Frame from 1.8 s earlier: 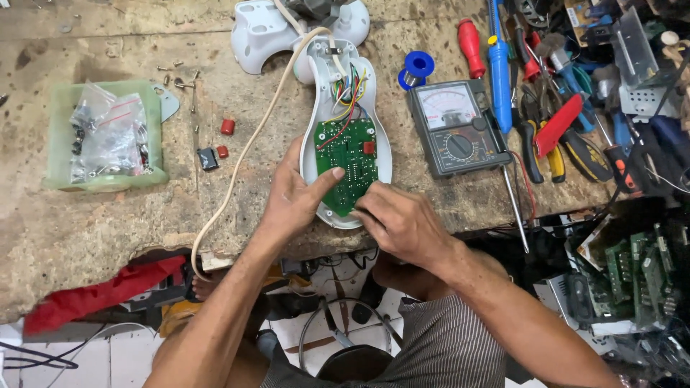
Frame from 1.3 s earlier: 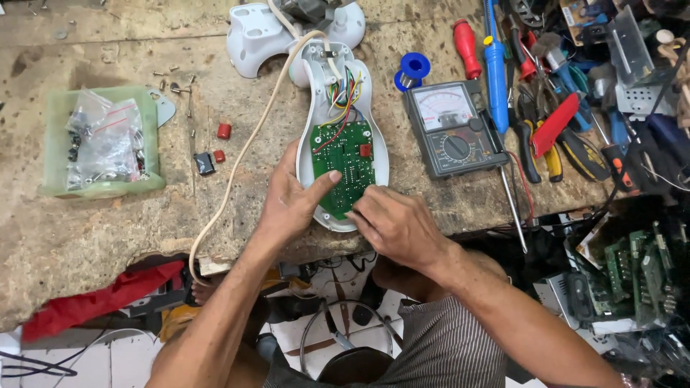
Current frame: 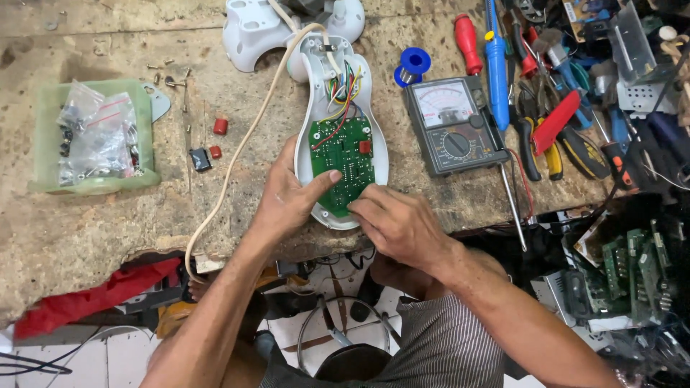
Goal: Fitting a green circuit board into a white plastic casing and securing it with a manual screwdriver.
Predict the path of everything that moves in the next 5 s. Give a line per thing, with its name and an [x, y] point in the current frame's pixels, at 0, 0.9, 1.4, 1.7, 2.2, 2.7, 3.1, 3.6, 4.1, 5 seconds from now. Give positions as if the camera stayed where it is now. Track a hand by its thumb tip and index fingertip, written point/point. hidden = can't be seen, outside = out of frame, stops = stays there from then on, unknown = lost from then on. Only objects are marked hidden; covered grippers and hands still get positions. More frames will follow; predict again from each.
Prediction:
right hand: [353, 213]/[357, 214] [351, 215]/[355, 214] [365, 206]/[362, 204] [407, 181]/[408, 174] [387, 181]/[386, 173] [370, 164]/[368, 163] [367, 164]/[372, 167] [364, 171]/[370, 162] [367, 165]/[372, 166] [368, 167]/[369, 164]

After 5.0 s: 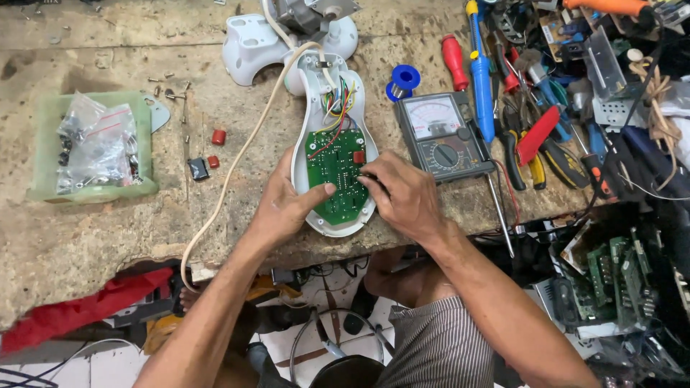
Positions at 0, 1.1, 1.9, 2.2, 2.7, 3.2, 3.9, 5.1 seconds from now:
white plastic casing with green circuit board: [334, 151] [335, 152] [332, 153] [333, 154] [334, 154] [342, 138] [341, 141] [335, 152]
left hand: [341, 189]/[324, 139] [343, 190]/[323, 139] [336, 192]/[318, 143] [339, 192]/[320, 142] [342, 191]/[323, 142] [336, 183]/[320, 162] [328, 186]/[324, 158] [343, 188]/[323, 141]
right hand: [362, 178]/[363, 175] [359, 176]/[367, 177] [356, 175]/[367, 173] [367, 171]/[370, 172] [360, 180]/[370, 178] [181, 126]/[198, 133] [182, 131]/[185, 131] [347, 144]/[343, 140]

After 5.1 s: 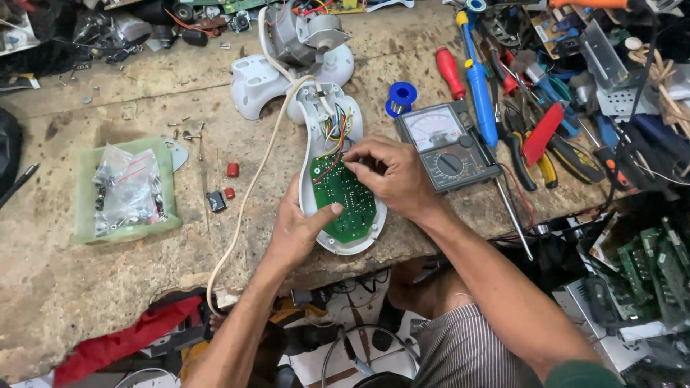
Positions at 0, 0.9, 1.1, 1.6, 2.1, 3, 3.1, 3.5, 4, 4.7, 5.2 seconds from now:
white plastic casing with green circuit board: [339, 172] [335, 173] [334, 173] [334, 173] [335, 174] [336, 173] [337, 173] [337, 172] [336, 173] [356, 158] [338, 161]
right hand: [349, 164]/[344, 161] [325, 163]/[337, 168] [322, 162]/[335, 168] [321, 162]/[336, 167] [325, 164]/[323, 166] [346, 156]/[338, 159] [360, 152]/[349, 151] [358, 151]/[340, 147] [341, 163]/[334, 157] [209, 150]/[212, 147] [173, 126]/[171, 129]

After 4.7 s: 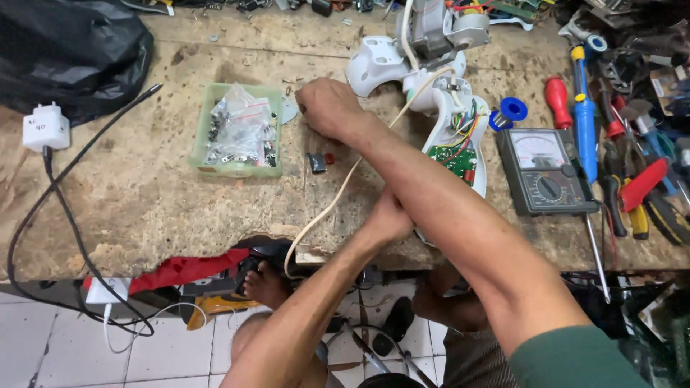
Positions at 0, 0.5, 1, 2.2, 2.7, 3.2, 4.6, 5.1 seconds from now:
left hand: [424, 200]/[425, 171] [435, 197]/[430, 166] [448, 204]/[433, 158] stops
right hand: [309, 119]/[311, 116] [306, 87]/[308, 90] [515, 204]/[514, 193] [492, 228]/[496, 230] [458, 235]/[450, 232] [452, 236]/[447, 235] [446, 237]/[449, 234] [449, 236]/[451, 239]

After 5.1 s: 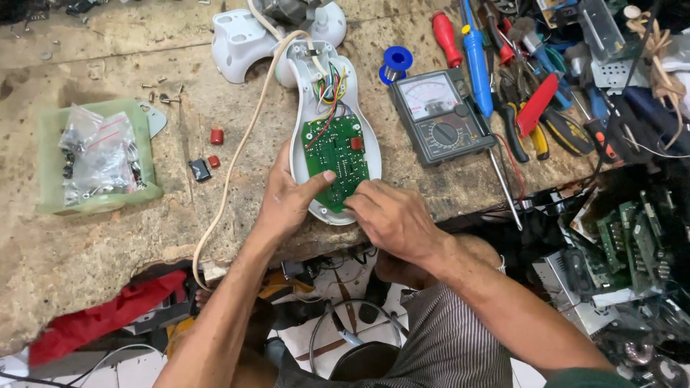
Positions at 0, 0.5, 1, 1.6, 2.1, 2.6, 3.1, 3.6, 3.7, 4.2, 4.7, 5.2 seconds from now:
long red-handled screwdriver: [480, 124] [480, 124] [480, 124] [480, 124] [480, 124] [480, 124] [480, 124] [480, 124] [480, 124] [486, 124] [631, 66] [632, 184]
right hand: [349, 206]/[352, 209] [342, 204]/[360, 206] [343, 209]/[356, 206] [349, 206]/[356, 206] [347, 205]/[358, 212] [354, 206]/[342, 203] [505, 170]/[521, 151] [526, 177]/[528, 171] [528, 193]/[526, 188] [513, 196]/[519, 185] [588, 152]/[591, 146] [540, 190]/[542, 177]

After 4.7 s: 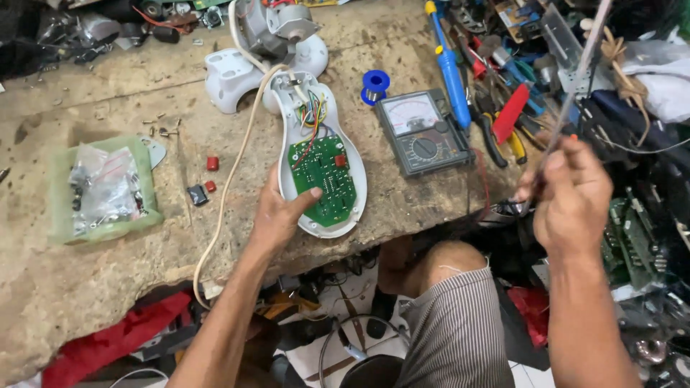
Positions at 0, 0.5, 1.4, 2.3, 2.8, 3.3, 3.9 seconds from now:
long red-handled screwdriver: [577, 75] [574, 179] [556, 226] [516, 178] [515, 175] [514, 171] [523, 193]
right hand: [551, 154]/[553, 149] [495, 192]/[497, 180] [424, 221]/[424, 214] [448, 220]/[430, 167] [536, 205]/[496, 113] [641, 192]/[556, 150] [630, 196]/[630, 149]

